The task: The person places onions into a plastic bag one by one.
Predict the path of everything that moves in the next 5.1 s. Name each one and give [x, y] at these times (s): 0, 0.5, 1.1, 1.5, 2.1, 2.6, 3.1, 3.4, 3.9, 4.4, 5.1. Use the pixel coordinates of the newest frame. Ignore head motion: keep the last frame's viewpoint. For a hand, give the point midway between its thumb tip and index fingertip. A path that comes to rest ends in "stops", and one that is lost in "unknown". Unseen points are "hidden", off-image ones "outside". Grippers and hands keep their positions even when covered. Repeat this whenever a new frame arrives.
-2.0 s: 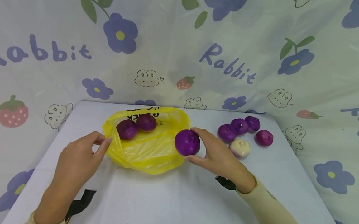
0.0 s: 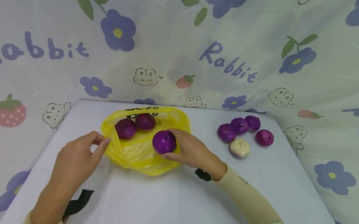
purple onion: [164, 142] [161, 140] [162, 136] [162, 134] [163, 129] [163, 124] [163, 122] stops
right hand: [159, 144] [155, 142] [156, 138] [156, 136] [159, 132] [158, 126] [158, 125] [158, 124] [158, 123] [159, 124] [160, 125]

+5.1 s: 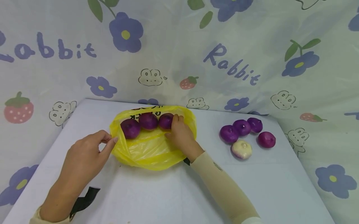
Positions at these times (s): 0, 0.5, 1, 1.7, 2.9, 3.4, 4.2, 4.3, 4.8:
right hand: [164, 126] [162, 130] [169, 140] [191, 153] [216, 151] [227, 150] [236, 150] stops

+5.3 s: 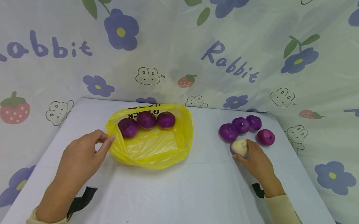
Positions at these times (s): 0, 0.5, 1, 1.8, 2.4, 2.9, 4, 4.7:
white peeled onion: [240, 147] [241, 149] [241, 150] [231, 149] [222, 146] [211, 145] [168, 135] [146, 141]
right hand: [237, 149] [238, 150] [237, 150] [227, 150] [219, 148] [210, 146] [163, 137] [141, 142]

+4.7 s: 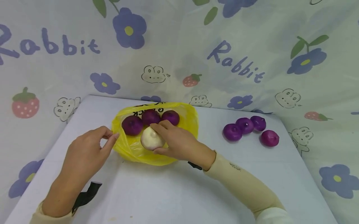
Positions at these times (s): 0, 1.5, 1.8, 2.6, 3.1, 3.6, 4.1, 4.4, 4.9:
white peeled onion: [153, 138] [137, 142] stops
right hand: [146, 140] [128, 144] [127, 146] [130, 144] [131, 144] [135, 144] [140, 145] [146, 146] [168, 149]

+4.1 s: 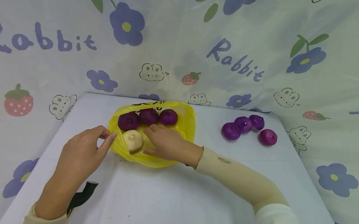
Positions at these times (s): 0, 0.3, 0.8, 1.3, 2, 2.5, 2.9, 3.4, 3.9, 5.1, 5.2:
right hand: [138, 144] [144, 146] [166, 149] [198, 147] [222, 138] [228, 136] [228, 133] stops

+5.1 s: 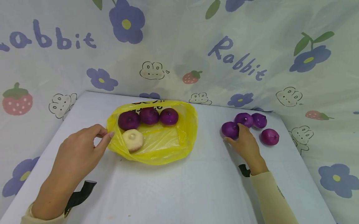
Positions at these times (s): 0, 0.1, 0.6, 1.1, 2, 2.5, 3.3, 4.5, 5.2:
purple onion: [230, 130] [230, 130] [226, 130] [224, 130] [209, 131] [190, 133] [170, 128] [152, 134] [149, 132]
right hand: [228, 132] [228, 132] [224, 132] [221, 132] [205, 134] [185, 136] [166, 131] [149, 135] [145, 133]

